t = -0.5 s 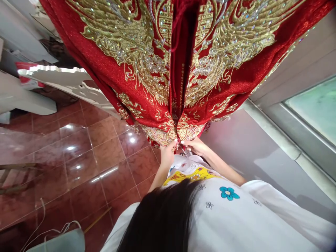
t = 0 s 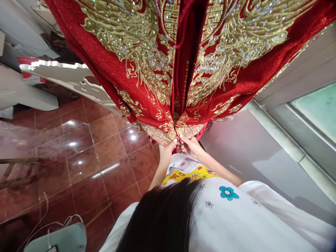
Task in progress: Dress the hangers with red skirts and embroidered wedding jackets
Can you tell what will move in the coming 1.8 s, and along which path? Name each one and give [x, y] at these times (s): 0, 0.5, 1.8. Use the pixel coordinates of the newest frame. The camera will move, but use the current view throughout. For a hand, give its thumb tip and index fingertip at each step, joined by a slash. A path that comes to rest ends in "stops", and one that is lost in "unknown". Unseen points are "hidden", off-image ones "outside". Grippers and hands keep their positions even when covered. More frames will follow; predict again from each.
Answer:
left hand: [177, 140]/[172, 134] [177, 138]/[174, 135] [178, 133]/[173, 131]
right hand: [179, 136]/[180, 144] [179, 137]/[179, 141] [175, 135]/[177, 135]

